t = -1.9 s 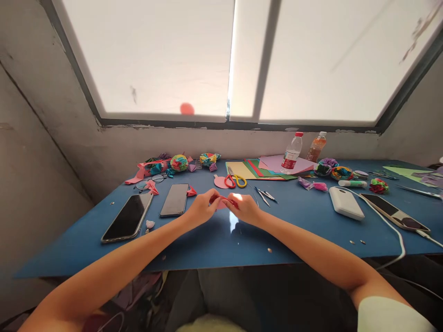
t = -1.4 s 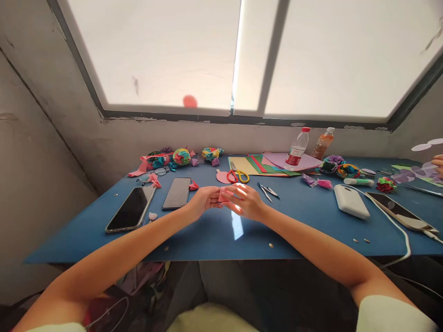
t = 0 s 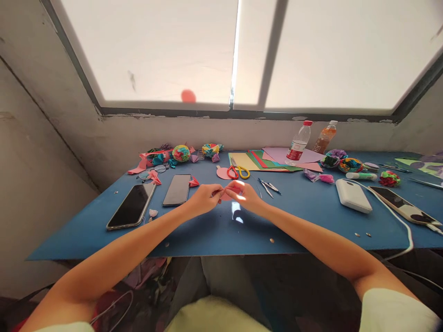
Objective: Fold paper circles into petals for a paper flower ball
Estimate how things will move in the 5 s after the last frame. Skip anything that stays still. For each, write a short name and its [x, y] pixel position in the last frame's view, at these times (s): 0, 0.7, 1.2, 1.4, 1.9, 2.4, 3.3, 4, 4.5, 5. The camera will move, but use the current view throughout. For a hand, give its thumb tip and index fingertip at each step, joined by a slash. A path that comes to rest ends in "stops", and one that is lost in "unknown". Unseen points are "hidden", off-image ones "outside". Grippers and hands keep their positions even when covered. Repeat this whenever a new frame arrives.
right hand: [226, 191]/[226, 193] [225, 192]/[229, 197] [225, 201]/[230, 203] [226, 201]/[230, 203] [230, 190]/[228, 194] [231, 196]/[219, 189] [227, 190]/[226, 192] [227, 190]/[226, 193] stops

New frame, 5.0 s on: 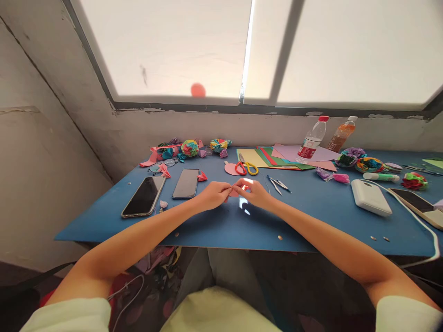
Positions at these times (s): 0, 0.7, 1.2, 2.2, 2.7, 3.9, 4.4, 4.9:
pink folded paper petal: [165, 171] [165, 171] [165, 171] [165, 171] [165, 171] [165, 171] [173, 170] [188, 170]
left hand: [236, 191]/[233, 195] [238, 188]/[232, 195] [237, 187]/[231, 198] [234, 192]/[230, 192] [230, 186]/[223, 197] [177, 164]/[176, 161] [177, 174]/[177, 172] unknown

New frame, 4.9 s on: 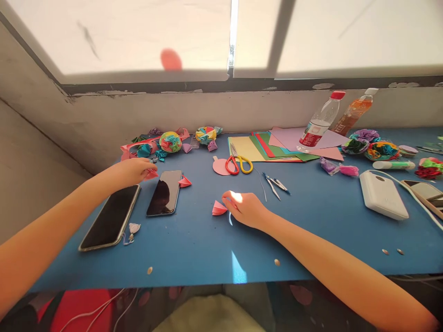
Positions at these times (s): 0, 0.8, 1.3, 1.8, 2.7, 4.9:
pink folded paper petal: [219, 208] [222, 210] [196, 193] stops
pink folded paper petal: [166, 179] [196, 179] stops
pink paper circle: [221, 166] [217, 168] [222, 200] [222, 204] [222, 205] [209, 157]
right hand: [226, 200]/[225, 200] [224, 173]/[225, 174] [234, 203]/[237, 205] [231, 209]/[236, 211] [232, 210]/[227, 207] [204, 169]/[207, 163]

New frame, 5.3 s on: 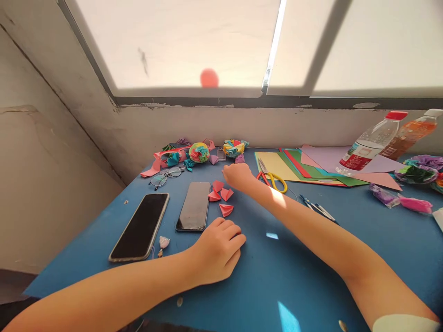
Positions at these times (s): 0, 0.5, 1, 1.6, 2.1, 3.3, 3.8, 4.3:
left hand: [238, 244]/[247, 244] [238, 245]/[248, 245] [242, 242]/[255, 244] [233, 225]/[239, 222] [243, 232]/[237, 237] [334, 189]/[330, 198] [308, 142]/[302, 145] [334, 151]/[328, 153]
right hand: [224, 176]/[230, 173] [284, 174]/[285, 178] [301, 181]/[301, 175] [310, 181]/[306, 178] [320, 176]/[321, 170] [326, 176]/[331, 164] [355, 164]/[395, 166] [348, 161]/[379, 160]

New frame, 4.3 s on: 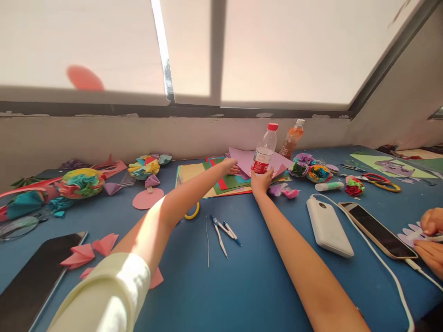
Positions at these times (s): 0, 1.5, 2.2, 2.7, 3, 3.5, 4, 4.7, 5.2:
purple paper circle: hidden hidden hidden hidden [233, 180] [166, 310] [133, 321] [128, 321] [129, 319]
green paper sheets: [227, 180] [230, 178] [236, 173] [234, 159] [229, 163] [223, 177] [222, 182] stops
left hand: [243, 161]/[241, 163] [231, 186]/[230, 182] [231, 178]/[226, 178] unknown
right hand: [254, 169]/[274, 165] [238, 186]/[236, 168] [244, 176]/[244, 178] [246, 173]/[248, 178] [241, 177]/[246, 178] [210, 199]/[219, 200] outside outside outside

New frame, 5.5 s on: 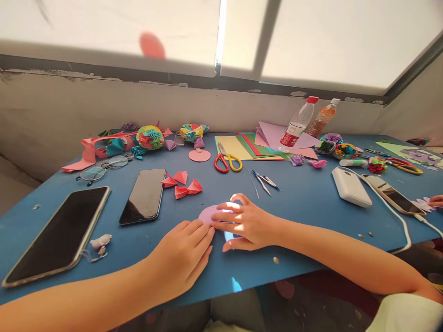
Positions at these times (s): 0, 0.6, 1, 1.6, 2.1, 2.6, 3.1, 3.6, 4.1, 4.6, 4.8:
pink folded paper petal: [181, 177] [181, 177] [183, 177] [187, 178] [192, 178] stops
left hand: [210, 246]/[219, 233] [208, 247]/[212, 243] [186, 173]/[179, 163] [214, 192]/[212, 186] [207, 206]/[205, 207] [201, 217]/[204, 217] [200, 218]/[208, 215] [203, 233]/[213, 214] [205, 238]/[215, 221] [204, 237]/[215, 221] [202, 234]/[212, 222]
right hand: [224, 248]/[214, 225] [229, 206]/[233, 202] [221, 162]/[229, 158] [223, 168]/[229, 162] [253, 157]/[256, 166] [225, 212]/[223, 213] [225, 221]/[222, 222] [221, 213]/[218, 215] [223, 220]/[221, 219] [222, 224]/[218, 217] [220, 233]/[218, 221]

